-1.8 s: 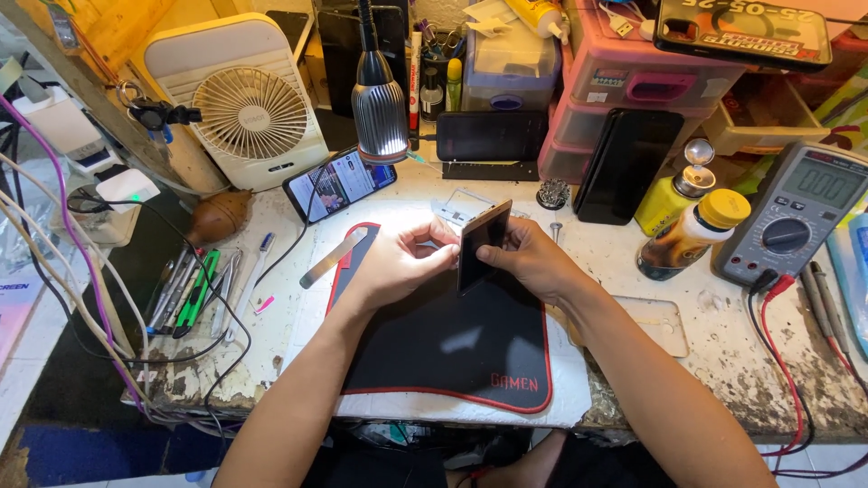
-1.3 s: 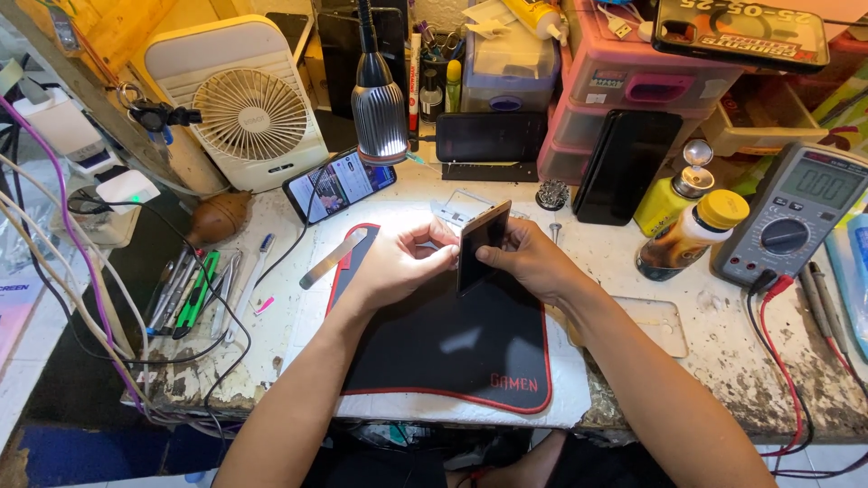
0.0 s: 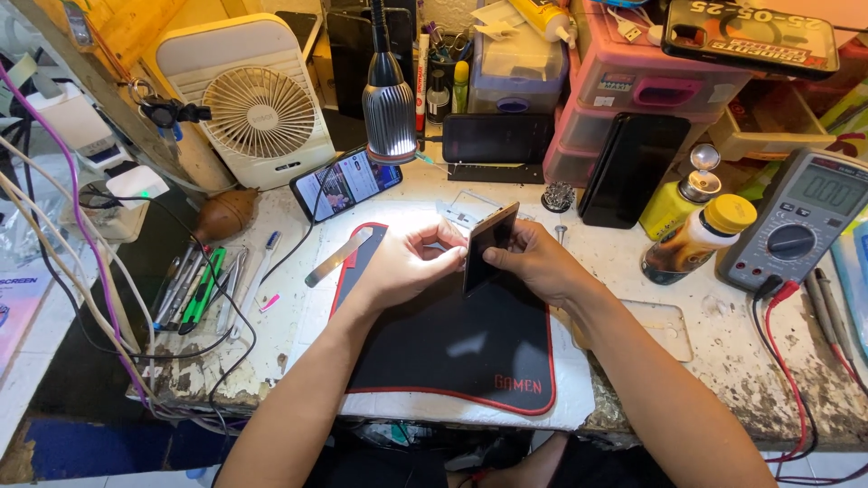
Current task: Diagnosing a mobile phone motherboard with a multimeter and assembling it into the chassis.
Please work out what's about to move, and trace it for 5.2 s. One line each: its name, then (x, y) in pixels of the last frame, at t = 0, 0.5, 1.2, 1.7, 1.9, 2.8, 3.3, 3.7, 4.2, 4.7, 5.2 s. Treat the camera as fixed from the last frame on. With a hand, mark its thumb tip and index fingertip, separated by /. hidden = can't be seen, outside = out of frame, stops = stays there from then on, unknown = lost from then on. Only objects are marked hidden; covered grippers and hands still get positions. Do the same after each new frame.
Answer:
gold smartphone: (490, 245) (493, 242) (531, 242) (530, 239) (522, 237) (529, 239) (526, 238) (522, 242) (516, 246) stops
purple charging cable: (104, 290) (104, 290) (104, 290) (104, 290) (104, 290) (104, 290) (202, 327) (198, 336) (187, 330) (172, 355) (168, 362)
left hand: (462, 253)/(465, 247) (460, 248)/(465, 244) (434, 254)/(438, 257) outside outside (213, 470)/(215, 464) (189, 451)/(169, 435) (184, 434)/(185, 439) (194, 430)/(197, 442) outside outside
right hand: (480, 254)/(474, 236) (478, 251)/(474, 233) (519, 227)/(520, 234) (524, 227)/(522, 227) (516, 226)/(517, 226) (524, 219)/(513, 241) (515, 224)/(512, 221) (512, 227)/(517, 224) (506, 235)/(510, 224) (502, 236)/(508, 227) (501, 236)/(505, 230)

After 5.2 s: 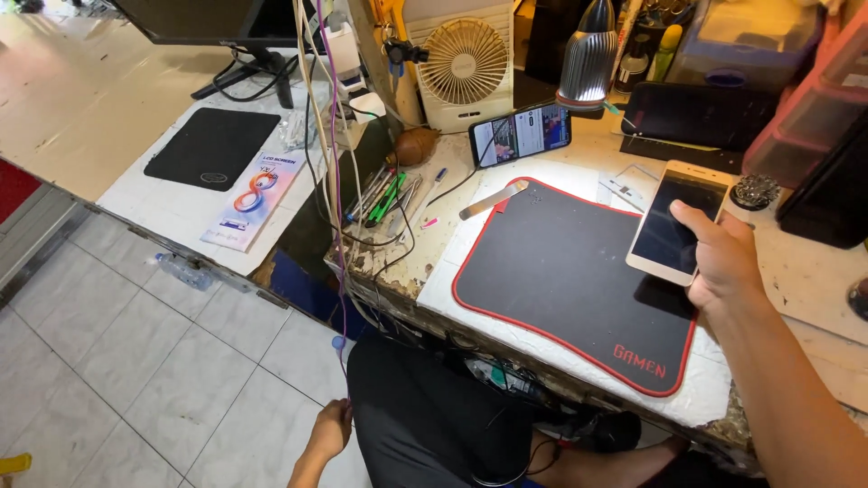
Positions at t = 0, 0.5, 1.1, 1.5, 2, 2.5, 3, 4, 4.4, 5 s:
gold smartphone: (679, 222) (666, 226) (632, 226) (619, 229) (619, 228) (622, 223) (621, 229) (603, 240) stops
purple charging cable: (340, 258) (343, 252) (375, 242) (388, 232) (379, 241) (368, 249) (365, 255) (334, 273) (328, 267) (327, 265)
left hand: (349, 405)/(353, 413) (360, 413)/(353, 424) (572, 288)/(591, 285) (586, 279)/(605, 272) (588, 281)/(602, 284) (583, 283)/(597, 289) (586, 286)/(593, 299) (563, 289)/(561, 310) (557, 285)/(559, 302) (557, 286)/(553, 306)
right hand: (671, 205)/(677, 200) (662, 209)/(665, 198) (635, 205)/(628, 200) (623, 211)/(615, 209) (621, 209)/(613, 205) (616, 201)/(612, 189) (617, 208)/(612, 198) (615, 225)/(601, 220) (622, 227)/(610, 225) (622, 228)/(609, 226)

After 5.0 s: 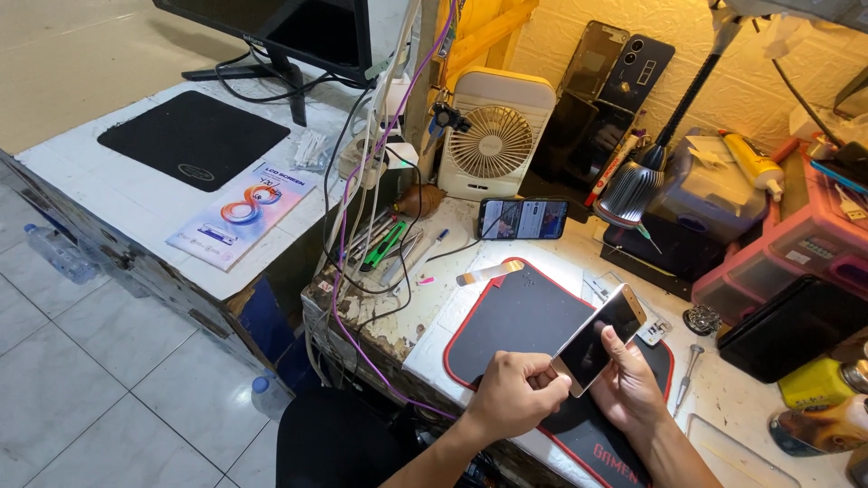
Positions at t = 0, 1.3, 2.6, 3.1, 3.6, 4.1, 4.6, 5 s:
purple charging cable: (335, 312) (381, 293) (338, 320) (342, 316) (342, 317) (342, 318) (348, 308) (350, 307)
right hand: (607, 330)/(594, 326) (661, 347)/(630, 354) (657, 338)/(609, 325) (651, 343)/(638, 355) (649, 343)/(621, 330) (649, 344)/(624, 336) (649, 344)/(621, 338) (643, 344)/(635, 357)

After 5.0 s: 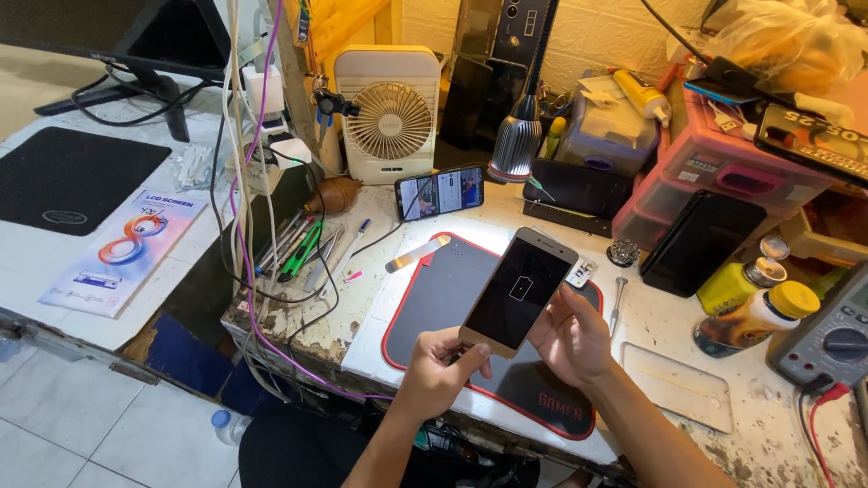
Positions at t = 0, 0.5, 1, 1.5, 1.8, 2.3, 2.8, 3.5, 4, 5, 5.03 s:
right hand: (561, 288)/(554, 302) (560, 287)/(547, 302) (558, 288)/(539, 295) (562, 291)/(525, 283) (562, 287)/(534, 286) (547, 299)/(525, 307) (549, 301)/(549, 331) (553, 301)/(572, 332) (551, 302)/(558, 331) (547, 304)/(529, 316) (547, 304)/(531, 317)

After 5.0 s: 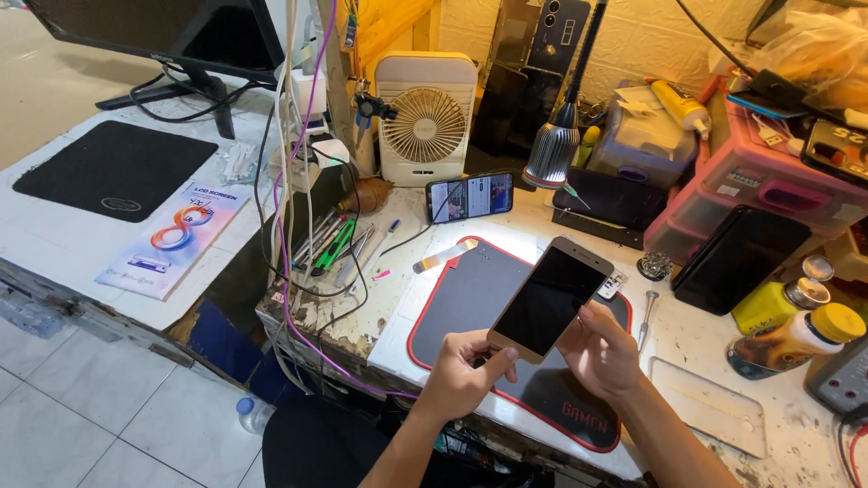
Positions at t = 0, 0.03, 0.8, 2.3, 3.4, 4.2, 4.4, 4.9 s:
purple charging cable: (287, 317) (286, 318) (285, 322) (295, 309) (300, 301) stops
right hand: (577, 309)/(558, 320) (577, 310)/(560, 321) (561, 313)/(546, 296) stops

